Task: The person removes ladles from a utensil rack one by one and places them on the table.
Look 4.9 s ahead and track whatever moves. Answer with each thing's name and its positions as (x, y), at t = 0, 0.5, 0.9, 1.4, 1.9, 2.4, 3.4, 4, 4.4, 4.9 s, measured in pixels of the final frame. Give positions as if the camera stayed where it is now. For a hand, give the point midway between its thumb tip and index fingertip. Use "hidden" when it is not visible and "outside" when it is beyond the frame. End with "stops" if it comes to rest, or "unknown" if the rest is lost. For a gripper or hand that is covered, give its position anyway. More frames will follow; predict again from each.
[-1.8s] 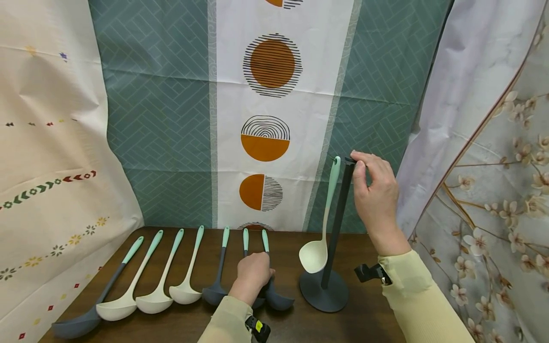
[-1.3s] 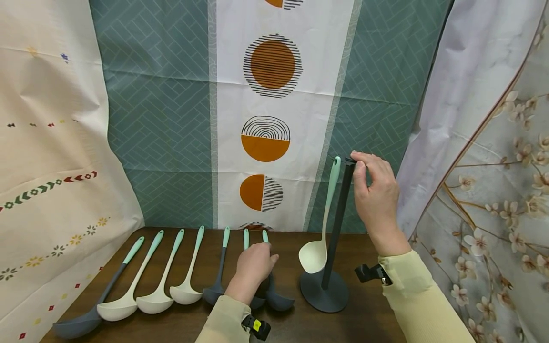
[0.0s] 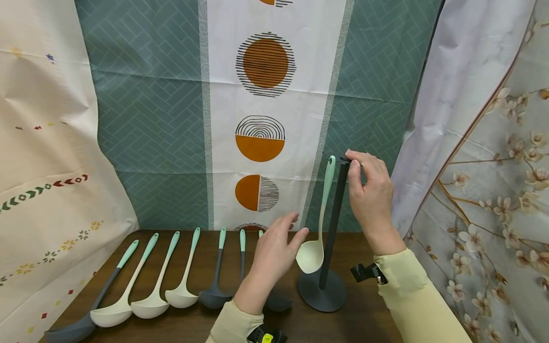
left hand: (301, 223) (312, 222) (317, 224) (320, 225) (322, 229) (324, 232) (323, 237) (322, 236) (320, 233) (317, 231)

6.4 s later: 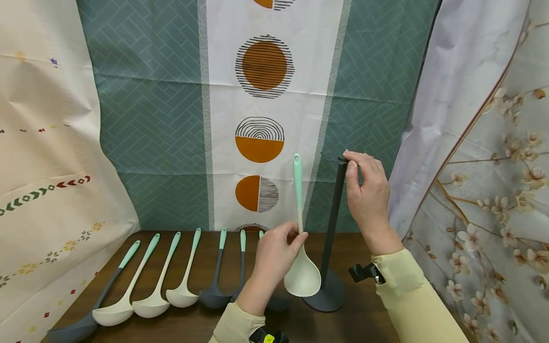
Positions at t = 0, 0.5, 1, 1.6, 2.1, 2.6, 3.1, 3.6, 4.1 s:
cream ladle with mint-green handle: (301, 230) (297, 237) (299, 245) (299, 251) (298, 255) (294, 259) (291, 265) (292, 269) (292, 272)
left hand: (302, 237) (299, 242) (300, 250) (300, 257) (298, 262) (295, 266) (292, 275) (291, 279) (290, 280)

